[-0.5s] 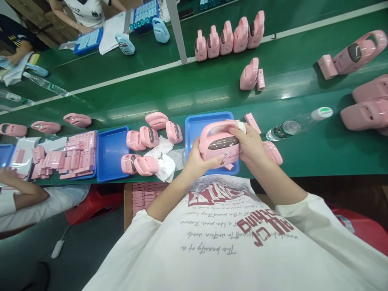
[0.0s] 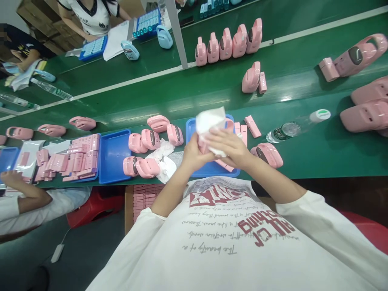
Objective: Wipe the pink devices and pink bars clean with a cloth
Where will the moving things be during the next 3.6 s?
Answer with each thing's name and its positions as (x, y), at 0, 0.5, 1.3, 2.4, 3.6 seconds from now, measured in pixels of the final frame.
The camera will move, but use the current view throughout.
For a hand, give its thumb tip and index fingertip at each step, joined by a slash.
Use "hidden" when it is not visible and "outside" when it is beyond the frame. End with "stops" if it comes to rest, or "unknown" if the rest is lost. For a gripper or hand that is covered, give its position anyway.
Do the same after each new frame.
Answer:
white cloth: (210, 125) (203, 139) (233, 156) (230, 156) (249, 149)
pink device with handle: (217, 137) (216, 129) (217, 138) (217, 140) (194, 92)
pink bar: (244, 134) (244, 134) (244, 134) (244, 134) (239, 121)
left hand: (218, 152)/(209, 137) (196, 136)/(207, 139) (199, 136)/(216, 134) (221, 156)/(206, 134) (203, 96)/(190, 93)
right hand: (213, 153)/(201, 142) (203, 161)/(194, 155) (235, 118)/(217, 129) (233, 126)/(226, 132) (240, 135)/(245, 132)

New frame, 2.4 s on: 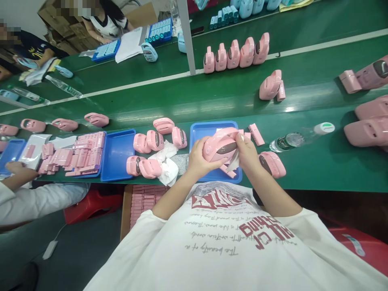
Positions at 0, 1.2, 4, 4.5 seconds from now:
white cloth: (234, 162) (252, 156) hidden (355, 130)
pink device with handle: (222, 145) (201, 98) (208, 99) (208, 99)
pink device with handle: (150, 167) (150, 167) (190, 162) (194, 163)
clear plastic bottle: (300, 138) (300, 138) hidden (314, 141)
pink bar: (247, 137) (243, 128) (220, 99) (220, 99)
left hand: (225, 161)/(211, 139) (209, 103)/(197, 98) (168, 152)/(184, 148) (182, 143)/(205, 144)
right hand: (239, 133)/(231, 138) (244, 143)/(248, 139) unknown

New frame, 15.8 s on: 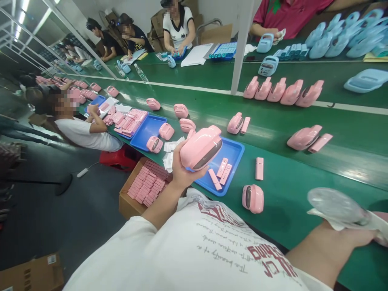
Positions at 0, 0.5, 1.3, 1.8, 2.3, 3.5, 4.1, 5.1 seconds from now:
white cloth: hidden (306, 189) (210, 133) (216, 136) (232, 142) (219, 134) (241, 149) (268, 173)
pink device with handle: (201, 149) (192, 142) (200, 137) (202, 138) (205, 143) (210, 147) (219, 150) (266, 151)
clear plastic bottle: hidden (280, 190) (287, 186) stops
left hand: (209, 166)/(189, 141) (200, 160)/(180, 135) (204, 155)/(194, 134) (205, 155)/(198, 134) (199, 157)/(201, 138) (205, 141)/(218, 146) (208, 145)/(223, 155) (210, 130)/(210, 125)

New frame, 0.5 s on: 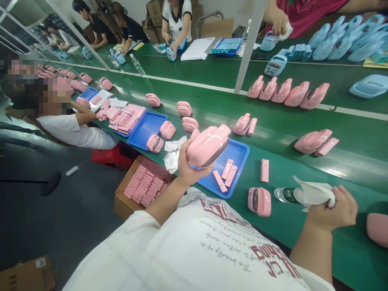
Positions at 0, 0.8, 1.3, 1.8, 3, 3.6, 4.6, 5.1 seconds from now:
white cloth: (315, 193) (224, 136) (231, 140) (249, 147) (235, 138) (256, 154) (275, 176) (281, 178)
pink device with handle: (208, 146) (212, 140) (215, 141) (220, 148) (224, 151) (232, 155) (273, 154) (280, 159)
pink device with handle: (184, 107) (184, 107) (184, 107) (184, 107) (184, 107) (184, 107) (184, 107) (200, 115)
clear plastic bottle: (292, 196) (300, 192) stops
left hand: (215, 166)/(195, 139) (216, 159)/(204, 135) (218, 160)/(209, 137) (215, 163)/(214, 141) (216, 144)/(229, 150) (218, 149)/(235, 158) (216, 131)/(216, 125) (204, 107)/(201, 106)
right hand: (330, 187)/(325, 182) (216, 153)/(216, 139) (220, 160)/(216, 144) (239, 159)/(243, 142) (237, 159)/(238, 140) (241, 171)/(250, 154) (275, 154)/(275, 160) unknown

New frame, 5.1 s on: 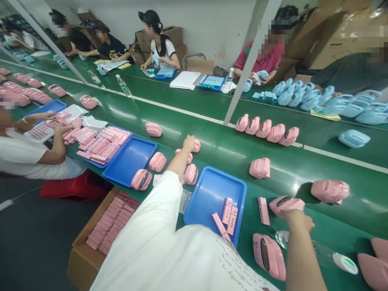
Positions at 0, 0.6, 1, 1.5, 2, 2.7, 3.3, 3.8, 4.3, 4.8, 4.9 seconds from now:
white cloth: (287, 225) (294, 227) (290, 216) (336, 266) outside (325, 279) (305, 268) (306, 280) (273, 265) (264, 263) (260, 261)
pink device with handle: (279, 200) (289, 208) (287, 206) (290, 207) stops
pink device with handle: (193, 145) (168, 179) (171, 185) stops
pink bar: (227, 210) (227, 210) (227, 210) (227, 210) (228, 203) (176, 217) (176, 216) (184, 217) (216, 245) (207, 233) (206, 232)
left hand: (200, 141)/(197, 138) (167, 171)/(173, 171) (164, 184)/(173, 181) (174, 180)/(174, 175) (230, 213)/(225, 202) (179, 219)/(177, 218) (189, 207)/(186, 202) (186, 227)/(185, 215) (214, 264)/(216, 235) (205, 238)/(218, 224) (203, 236)/(218, 226)

